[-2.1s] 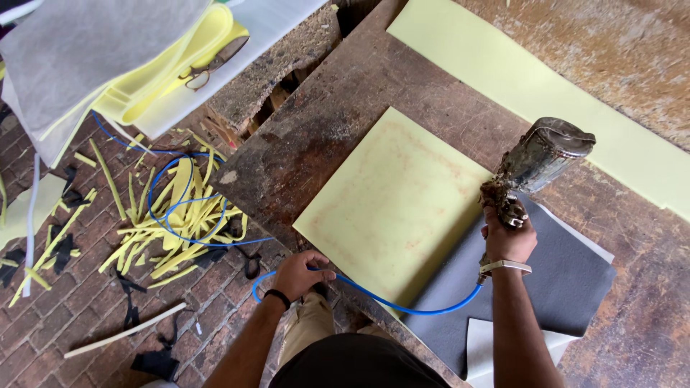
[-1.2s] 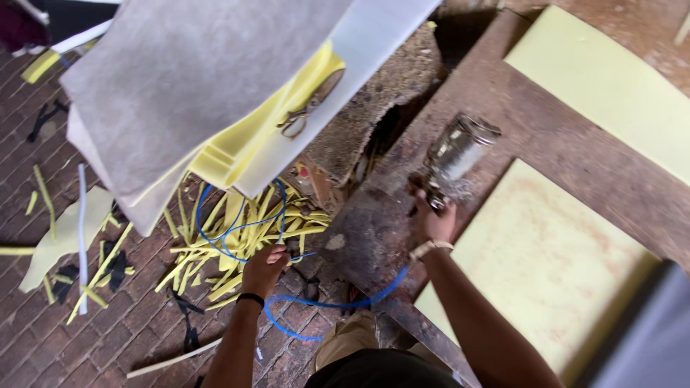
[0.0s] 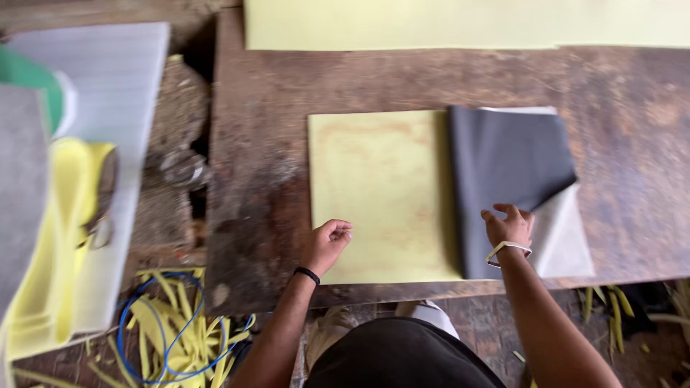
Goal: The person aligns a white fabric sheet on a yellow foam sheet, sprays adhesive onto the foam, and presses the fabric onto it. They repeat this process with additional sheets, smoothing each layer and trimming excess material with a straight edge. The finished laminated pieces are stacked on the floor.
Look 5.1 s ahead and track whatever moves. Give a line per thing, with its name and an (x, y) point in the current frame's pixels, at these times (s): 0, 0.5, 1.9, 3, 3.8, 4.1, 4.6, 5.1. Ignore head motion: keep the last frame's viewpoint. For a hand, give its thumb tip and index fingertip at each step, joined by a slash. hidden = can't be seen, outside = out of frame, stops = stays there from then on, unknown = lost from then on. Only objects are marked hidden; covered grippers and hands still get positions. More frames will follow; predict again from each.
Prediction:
white fabric sheet with dark grey backing: (515, 183) (489, 197) (454, 215) (448, 224) (443, 209) (437, 191) (436, 179) (439, 184)
left hand: (351, 235)/(350, 228) (521, 262)/(509, 224) (342, 274)/(334, 275) (320, 270)/(312, 264) (397, 206)/(392, 186) (383, 163)/(381, 147) (395, 144)/(385, 116) (355, 120)/(336, 101)
right hand: (487, 215)/(500, 208) (521, 232)/(523, 221) (465, 134)/(460, 123) (421, 196)/(413, 205) (342, 188)/(356, 203) (334, 158)/(344, 157) (330, 134)/(335, 145) (405, 137)/(419, 116)

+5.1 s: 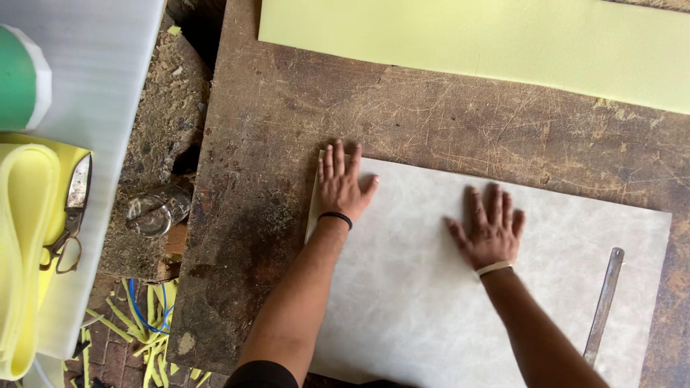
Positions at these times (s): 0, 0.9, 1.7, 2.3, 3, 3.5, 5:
white fabric sheet with dark grey backing: (480, 280) (480, 280) (480, 280) (480, 280) (480, 280) (480, 280) (478, 254)
steel ruler: (604, 307) (604, 307) (604, 307) (604, 307) (604, 307) (604, 307) (350, 308)
left hand: (379, 176)/(355, 140) (489, 367)/(482, 318) (371, 334)/(336, 309) (397, 279)/(380, 243) (399, 188)/(382, 154) (467, 315)/(464, 278) (390, 335)/(387, 318)
right hand: (446, 215)/(474, 182) (461, 199)/(490, 166) outside/(476, 358) (430, 255)/(444, 213) (434, 225)/(454, 186) (512, 356)/(536, 323) (631, 328)/(640, 308)

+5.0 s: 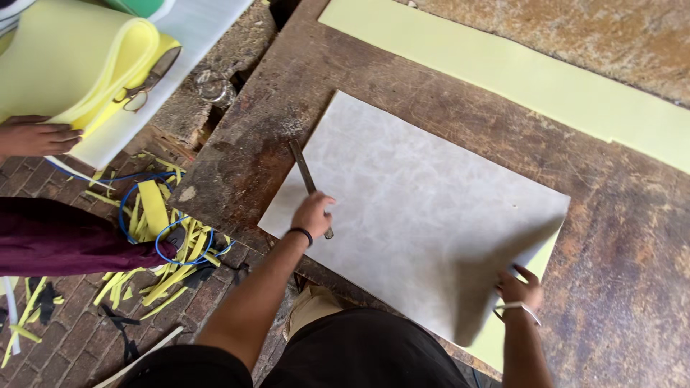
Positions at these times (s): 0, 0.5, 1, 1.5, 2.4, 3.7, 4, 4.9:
metal spray gun with cup: (216, 86) (216, 86) (216, 86) (220, 74) (107, 95) (507, 168) (565, 202) outside
blue air hose: (172, 228) (172, 228) (172, 228) (172, 228) (99, 171) (369, 306) (388, 313) outside
white fabric sheet with dark grey backing: (415, 210) (341, 170) (356, 171) (357, 176) (337, 179) stops
steel ruler: (309, 185) (277, 148) (299, 154) (300, 155) (282, 148) stops
left hand: (329, 214)/(332, 203) (291, 181)/(288, 161) (234, 130)/(222, 115) (232, 86)/(200, 58) (110, 104)/(52, 19) (340, 282)/(357, 220) (342, 280)/(357, 219) (346, 274)/(364, 216)
right hand: (503, 273)/(515, 266) (312, 157)/(309, 146) (300, 184)/(318, 172) (303, 185)/(324, 176) (277, 191)/(297, 180) (460, 197)/(472, 194) (509, 219)/(516, 224) (483, 380)/(485, 384)

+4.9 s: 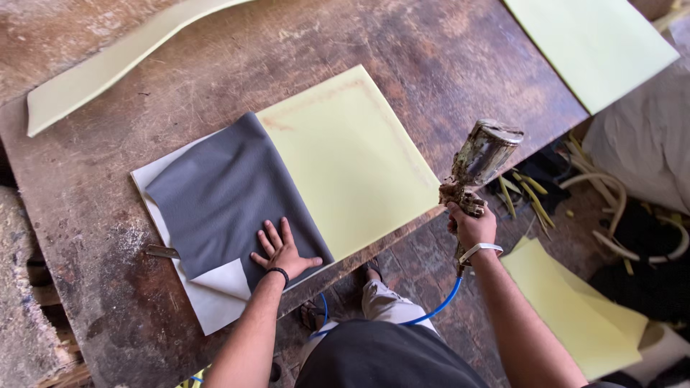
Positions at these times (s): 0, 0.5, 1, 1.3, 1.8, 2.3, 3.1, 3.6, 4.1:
metal spray gun with cup: (477, 167) (363, 199) (389, 119) (376, 170) (417, 155) (443, 108) (410, 117) (385, 102) (279, 126)
blue air hose: (426, 316) (417, 329) (372, 302) (421, 314) (427, 309) (396, 288) (411, 290) (409, 263) (341, 283)
left hand: (319, 264)/(281, 218) (304, 272)/(282, 231) (306, 291)/(284, 248) (312, 287)/(281, 244) (310, 292)/(278, 243) (310, 294)/(279, 245) (315, 295)/(284, 246) (326, 293)/(291, 249) (315, 265)/(288, 233)
right hand: (451, 203)/(454, 204) (363, 249)/(368, 248) (368, 178)/(381, 157) (375, 220)/(380, 208) (405, 201)/(412, 200) (413, 161)/(423, 142) (392, 172)/(394, 171) (375, 158)/(377, 136) (281, 184)/(276, 170)

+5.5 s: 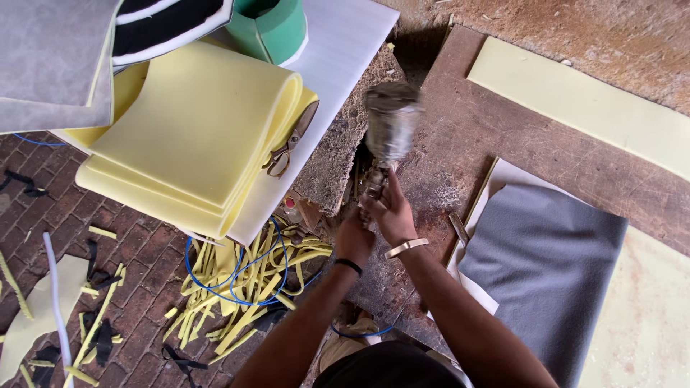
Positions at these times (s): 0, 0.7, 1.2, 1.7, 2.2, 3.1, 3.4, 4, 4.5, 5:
metal spray gun with cup: (388, 135) (358, 141) (356, 120) stops
blue air hose: (372, 332) (321, 265) (276, 219) stops
white fabric sheet with dark grey backing: (534, 269) (534, 269) (553, 248) (599, 282) (603, 277) (593, 273) (586, 272) (535, 254) stops
left hand: (366, 223)/(366, 212) (347, 202)/(342, 195) (461, 277)/(478, 260) (559, 338)/(569, 317) outside (598, 299)/(609, 274) (628, 269)/(636, 242) (667, 244)/(675, 224) (624, 219)/(626, 192) (621, 219)/(624, 191)
right hand: (365, 198)/(390, 170) (453, 278)/(484, 262) (553, 312)/(554, 305) outside outside (654, 326)/(665, 320) (630, 304)/(620, 297) (680, 233)/outside (670, 240)/outside (670, 347)/outside

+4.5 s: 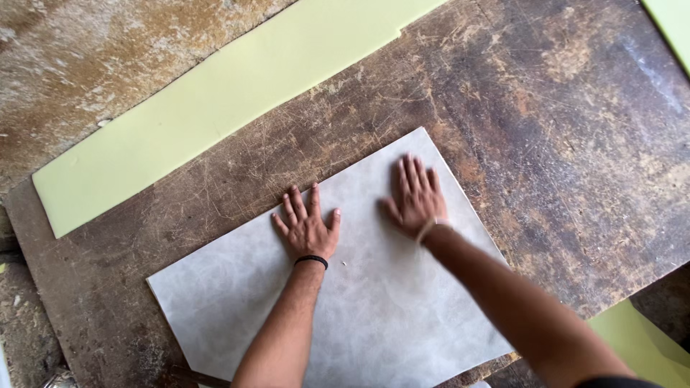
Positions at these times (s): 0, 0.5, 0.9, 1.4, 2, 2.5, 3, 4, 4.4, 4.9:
white fabric sheet with dark grey backing: (334, 275) (334, 275) (334, 275) (334, 275) (334, 275) (334, 275) (334, 275) (369, 268) (403, 300) outside
rectangular yellow foam sheet: hidden hidden hidden hidden hidden hidden hidden (359, 318) outside outside
steel ruler: (211, 379) (211, 379) (211, 379) (211, 379) (211, 379) (211, 379) (211, 379) outside outside hidden
left hand: (339, 210)/(314, 182) (335, 214)/(310, 187) (418, 325)/(398, 288) (360, 311)/(342, 278) (333, 236)/(308, 206) (330, 233)/(307, 204) (434, 348)/(418, 300) outside outside outside
right hand: (382, 195)/(400, 158) (470, 309)/(504, 272) (487, 328)/(522, 287) (411, 323)/(417, 280) (391, 187)/(416, 143) (434, 250)/(460, 210) (510, 350)/(541, 312) outside outside outside

